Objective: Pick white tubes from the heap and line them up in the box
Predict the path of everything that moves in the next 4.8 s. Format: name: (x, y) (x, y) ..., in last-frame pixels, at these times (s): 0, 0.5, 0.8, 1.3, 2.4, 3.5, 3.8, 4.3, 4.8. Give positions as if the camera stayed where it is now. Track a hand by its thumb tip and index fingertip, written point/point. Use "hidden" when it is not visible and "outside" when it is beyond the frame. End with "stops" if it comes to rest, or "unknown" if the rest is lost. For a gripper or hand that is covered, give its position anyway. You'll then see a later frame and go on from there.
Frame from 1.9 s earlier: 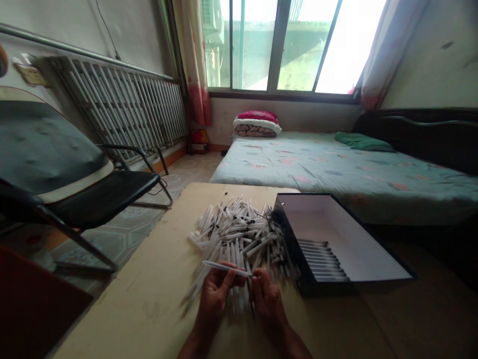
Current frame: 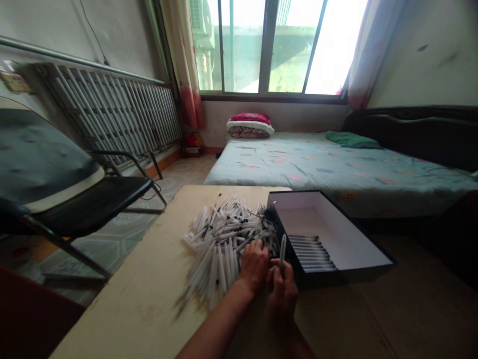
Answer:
white pen tube: (282, 252) (262, 254) (242, 268) (238, 270) (233, 271) (233, 272) (233, 273) (272, 244) (308, 215)
left hand: (271, 258)/(272, 260) (243, 248)/(243, 246) (219, 253)/(217, 248) (224, 260)/(224, 252) (222, 259)/(222, 261) (224, 254)/(229, 262) (224, 254)/(230, 263) (211, 260)/(215, 251) (211, 259)/(211, 250)
right hand: (279, 269)/(272, 265) (265, 272)/(260, 262) (249, 284)/(243, 282) (247, 285)/(242, 286) (245, 288)/(242, 293) (238, 287)/(234, 299) (238, 284)/(233, 301) (282, 264)/(273, 259) (323, 221)/(320, 220)

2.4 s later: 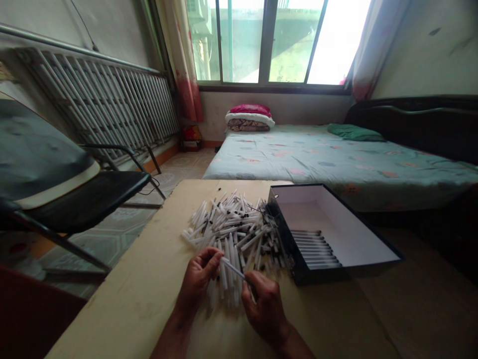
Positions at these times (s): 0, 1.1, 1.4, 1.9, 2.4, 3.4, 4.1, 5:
white pen tube: (234, 269) (233, 271) (234, 272) (275, 241) (312, 210) (302, 229) stops
left hand: (222, 256)/(222, 258) (224, 251)/(229, 260) (224, 251)/(230, 260) (210, 258)/(214, 249) (210, 257)/(210, 247) (207, 255)/(209, 246) (218, 256)/(223, 254) (210, 249)/(214, 253)
right hand: (246, 286)/(243, 291) (239, 285)/(235, 297) (239, 282)/(233, 299) (285, 262)/(275, 256) (327, 216)/(324, 215) (298, 205)/(296, 208) (243, 291)/(244, 296) (258, 258)/(260, 255)

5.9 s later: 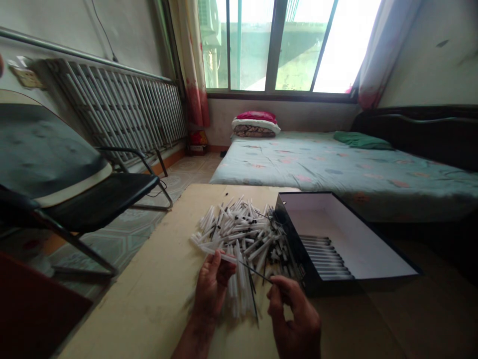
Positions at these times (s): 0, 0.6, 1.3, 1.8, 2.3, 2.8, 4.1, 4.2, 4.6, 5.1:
white pen tube: (220, 254) (220, 255) (223, 255) (222, 256) (224, 257) (230, 260) (233, 260) stops
left hand: (222, 253)/(221, 254) (225, 254)/(224, 256) (221, 259)/(223, 255) (226, 256)/(226, 255) (229, 258)/(229, 256) (235, 260)/(235, 258) (239, 262)/(238, 260) stops
right hand: (276, 291)/(271, 284) (269, 287)/(265, 282) (277, 272)/(271, 276) (277, 272)/(268, 280) (261, 264)/(261, 267) (255, 271)/(256, 268) (260, 271)/(257, 284) (257, 274)/(255, 277) (258, 273)/(255, 276) (260, 272)/(258, 288)

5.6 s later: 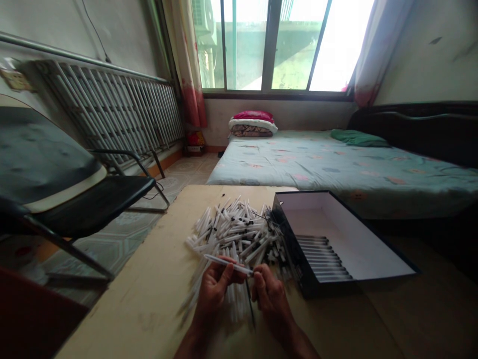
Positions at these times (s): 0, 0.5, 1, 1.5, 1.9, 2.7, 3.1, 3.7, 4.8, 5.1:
white pen tube: (229, 264) (230, 265) (231, 266) (280, 250) (284, 252) (291, 251) (279, 253) (267, 259) (242, 268) (240, 268)
left hand: (232, 266)/(232, 263) (235, 266)/(235, 265) (237, 267)/(236, 265) (238, 267)/(241, 265) (252, 274)/(256, 270) (266, 268)/(267, 269) (247, 261)/(248, 263) (243, 258)/(245, 249) (223, 251)/(225, 250) (226, 251)/(228, 250)
right hand: (256, 276)/(253, 286) (256, 275)/(254, 290) (253, 278)/(250, 274) (278, 266)/(272, 259) (280, 265)/(273, 261) (285, 266)/(277, 261) (279, 269)/(271, 265) (271, 274)/(264, 273) (253, 283)/(248, 289) (251, 284)/(247, 290)

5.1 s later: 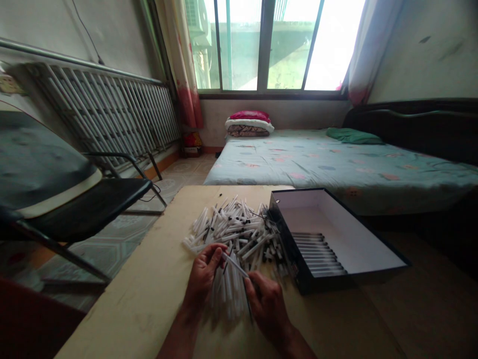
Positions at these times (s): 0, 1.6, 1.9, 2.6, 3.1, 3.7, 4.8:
white pen tube: (235, 265) (238, 269) (274, 239) (300, 229) stops
white pen tube: hidden hidden hidden hidden hidden (213, 258) (203, 251)
left hand: (223, 250)/(225, 248) (229, 254)/(234, 254) (206, 249)/(210, 241) (196, 252)/(199, 245) (196, 252)/(199, 246) (220, 258)/(222, 252) (204, 248)/(207, 251)
right hand: (248, 282)/(244, 288) (244, 277)/(239, 296) (281, 256)/(270, 255) (297, 229)/(297, 224) (290, 213)/(287, 215) (258, 255)/(247, 256) (245, 274)/(245, 281)

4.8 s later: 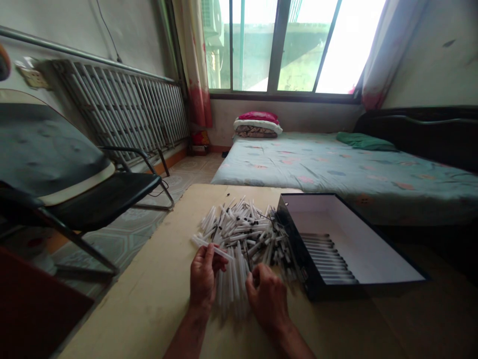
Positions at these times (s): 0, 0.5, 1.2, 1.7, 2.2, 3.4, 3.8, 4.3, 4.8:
white pen tube: (214, 248) (208, 248) (217, 249) (242, 263) (224, 248) (231, 253) (233, 255) (237, 257) (237, 257)
thin dark pen refill: (249, 265) (239, 272) (247, 273) hidden hidden hidden hidden hidden hidden
left hand: (215, 245)/(217, 248) (207, 244)/(210, 248) (218, 246)/(219, 249) (243, 259)/(243, 258) (219, 251)/(221, 248) (234, 253)/(234, 252) (238, 255)/(238, 253) stops
right hand: (254, 274)/(254, 282) (252, 289)/(250, 296) (259, 283)/(259, 290) (277, 272)/(267, 266) (272, 258)/(265, 253) (260, 267)/(257, 263) (259, 269)/(259, 265) (261, 268)/(259, 276) (263, 269)/(261, 282)

